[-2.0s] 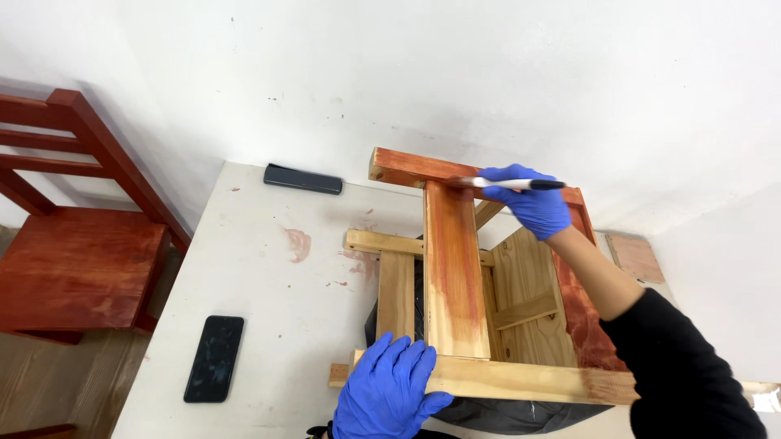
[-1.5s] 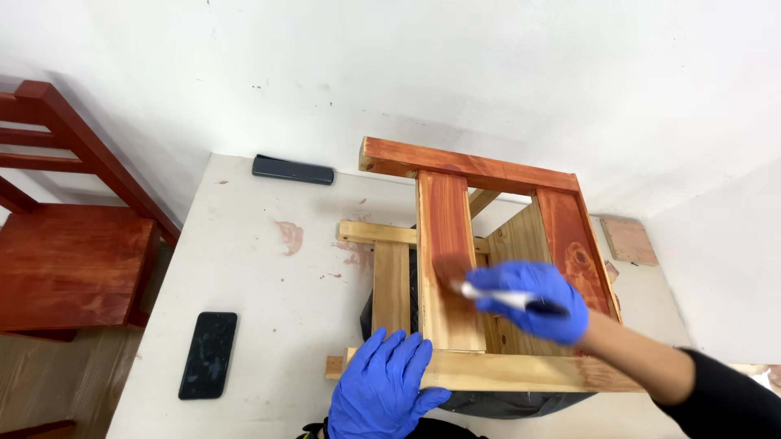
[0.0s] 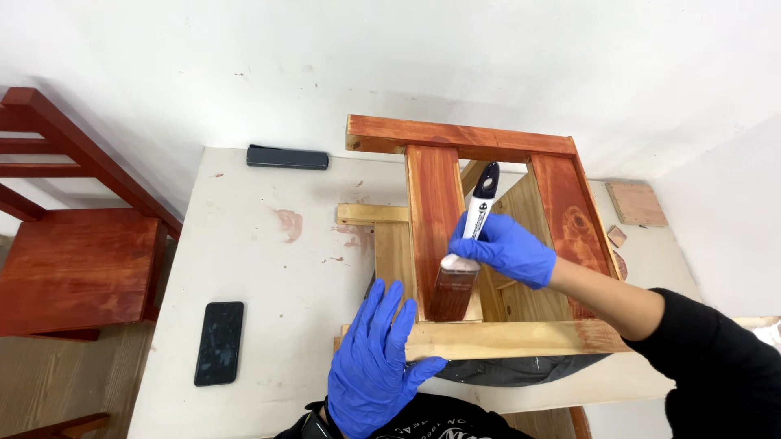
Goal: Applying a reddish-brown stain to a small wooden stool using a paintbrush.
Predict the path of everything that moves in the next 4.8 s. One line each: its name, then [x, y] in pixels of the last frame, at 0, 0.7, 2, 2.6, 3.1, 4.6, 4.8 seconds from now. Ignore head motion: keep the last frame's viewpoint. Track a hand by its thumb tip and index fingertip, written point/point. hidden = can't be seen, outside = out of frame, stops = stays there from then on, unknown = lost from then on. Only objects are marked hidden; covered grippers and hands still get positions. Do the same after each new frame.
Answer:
paintbrush with white and black handle: [467, 244] [492, 244] [486, 126] [515, 97] [451, 92] [406, 131] [399, 139]
right hand: [456, 230]/[458, 234] [481, 233]/[479, 238] [466, 133]/[466, 136] [498, 86]/[504, 92] [440, 89]/[455, 103] [390, 138]/[395, 131] [385, 141]/[389, 135]

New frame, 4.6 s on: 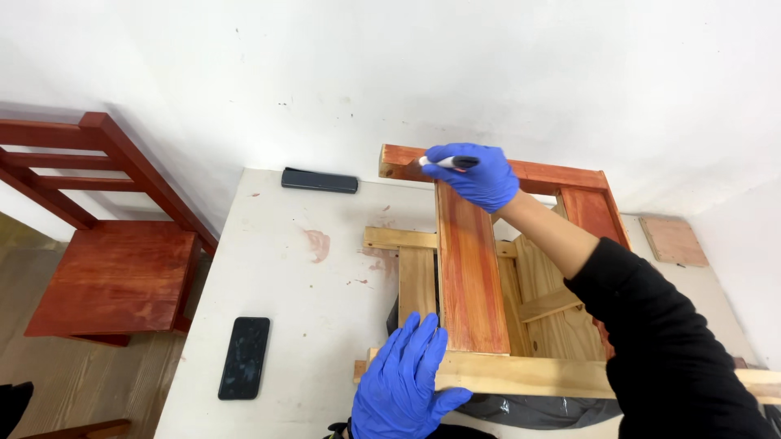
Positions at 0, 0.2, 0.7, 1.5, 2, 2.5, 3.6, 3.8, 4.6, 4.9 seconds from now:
paintbrush with white and black handle: [439, 162] [432, 170] [418, 166] [411, 150] [411, 152] [440, 116] [674, 159] [659, 149] [567, 165] [533, 187]
right hand: [423, 169]/[428, 162] [419, 171]/[422, 166] [401, 172]/[409, 173] [388, 158]/[393, 156] [394, 155]/[399, 152] [426, 104]/[435, 115] [661, 150]/[664, 166] [644, 142]/[647, 156] [540, 166]/[545, 165] [520, 190]/[522, 181]

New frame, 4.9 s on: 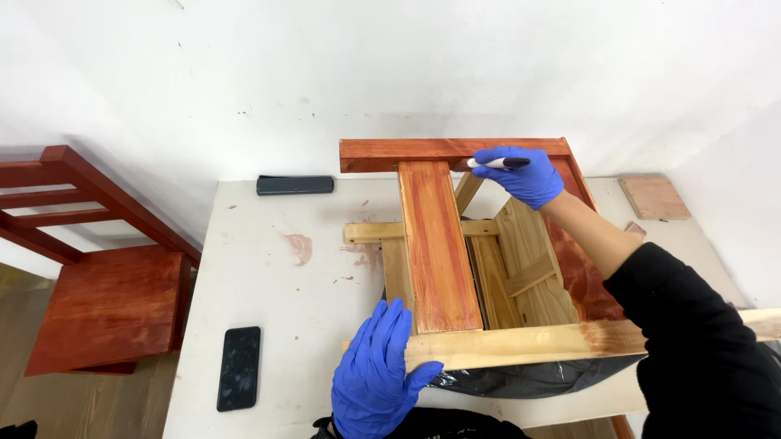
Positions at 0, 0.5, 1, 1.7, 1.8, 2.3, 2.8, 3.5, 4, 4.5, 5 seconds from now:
paintbrush with white and black handle: [491, 163] [488, 141] [501, 136] [594, 111] [597, 114] [610, 243] [659, 257] [675, 299] [618, 205] [615, 167] [622, 219]
left hand: [441, 358]/[406, 315] [441, 358]/[406, 314] [442, 359]/[406, 315] [442, 356]/[409, 313] [441, 356]/[408, 311] [440, 357]/[406, 312] [441, 362]/[408, 314] [648, 341]/[643, 277] [636, 247]/[619, 213] [626, 179]/[611, 184] [649, 260]/[634, 249]
right hand: [478, 168]/[479, 159] [462, 149]/[465, 144] [471, 139]/[477, 139] [572, 111]/[578, 116] [574, 115]/[578, 119] [593, 248]/[589, 237] [632, 264]/[621, 268] [631, 303]/[635, 285] [731, 291]/[745, 259] [736, 296]/[745, 281] [732, 300]/[737, 285]

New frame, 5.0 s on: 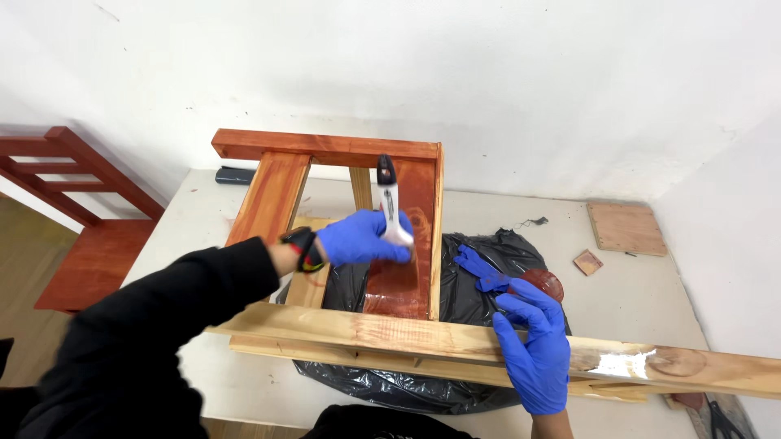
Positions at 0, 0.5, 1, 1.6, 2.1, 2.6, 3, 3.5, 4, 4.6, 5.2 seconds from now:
paintbrush with white and black handle: [392, 217] [417, 133] [400, 242] [408, 197] [396, 252] [392, 240] [390, 204] [410, 101] [367, 107] [463, 98] [447, 136]
left hand: [412, 261]/[410, 250] [432, 147]/[419, 153] [432, 254]/[417, 252] [418, 234]/[409, 223] [407, 265]/[399, 258] [405, 268]/[391, 253] [403, 237]/[391, 225] [425, 122]/[417, 123] [372, 114]/[369, 108] [455, 115]/[455, 109] [454, 143]/[452, 152]
right hand: [499, 316]/[501, 300] [497, 312]/[499, 297] [487, 316]/[487, 304] [484, 319]/[485, 306] [480, 319]/[481, 307] [478, 320]/[478, 309] [479, 322]/[480, 309] stops

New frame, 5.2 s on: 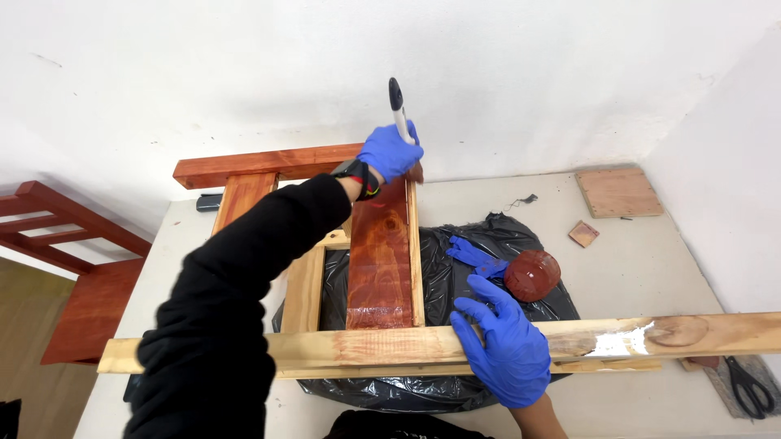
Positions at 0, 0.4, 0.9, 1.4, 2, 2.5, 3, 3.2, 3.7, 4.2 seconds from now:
paintbrush with white and black handle: [405, 132] [389, 114] [382, 125] [382, 230] [377, 161] [393, 240] [397, 201] [398, 251] [380, 183] [383, 247]
left hand: [413, 138]/[413, 146] [399, 131]/[400, 134] [399, 130]/[396, 145] [398, 246]/[402, 248] [402, 167]/[403, 175] [419, 262]/[421, 265] [412, 202]/[409, 206] [420, 263]/[415, 267] [406, 198]/[409, 199] [414, 271]/[413, 277]

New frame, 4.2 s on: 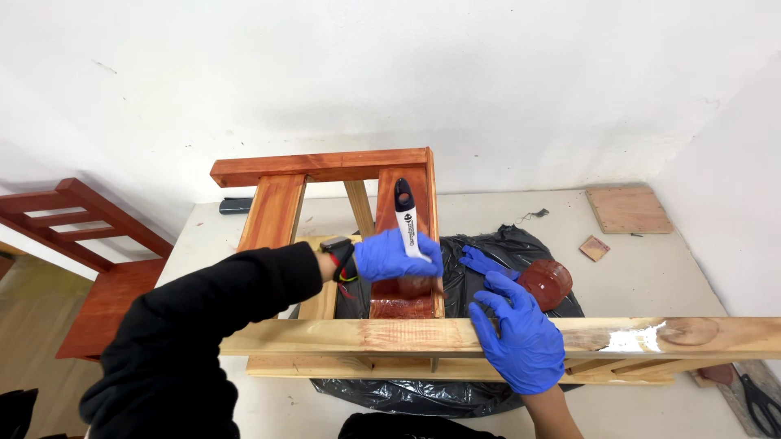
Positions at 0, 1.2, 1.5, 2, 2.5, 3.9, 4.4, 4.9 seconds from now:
paintbrush with white and black handle: [410, 239] [413, 252] [408, 184] [411, 248] [414, 176] [411, 263] [354, 277] [380, 236]
left hand: [439, 262]/[437, 268] [436, 271]/[434, 276] [425, 191]/[423, 201] [437, 261]/[430, 269] [432, 178]/[428, 175] [429, 273]/[429, 275] [383, 295]/[390, 295] [401, 250]/[409, 251]

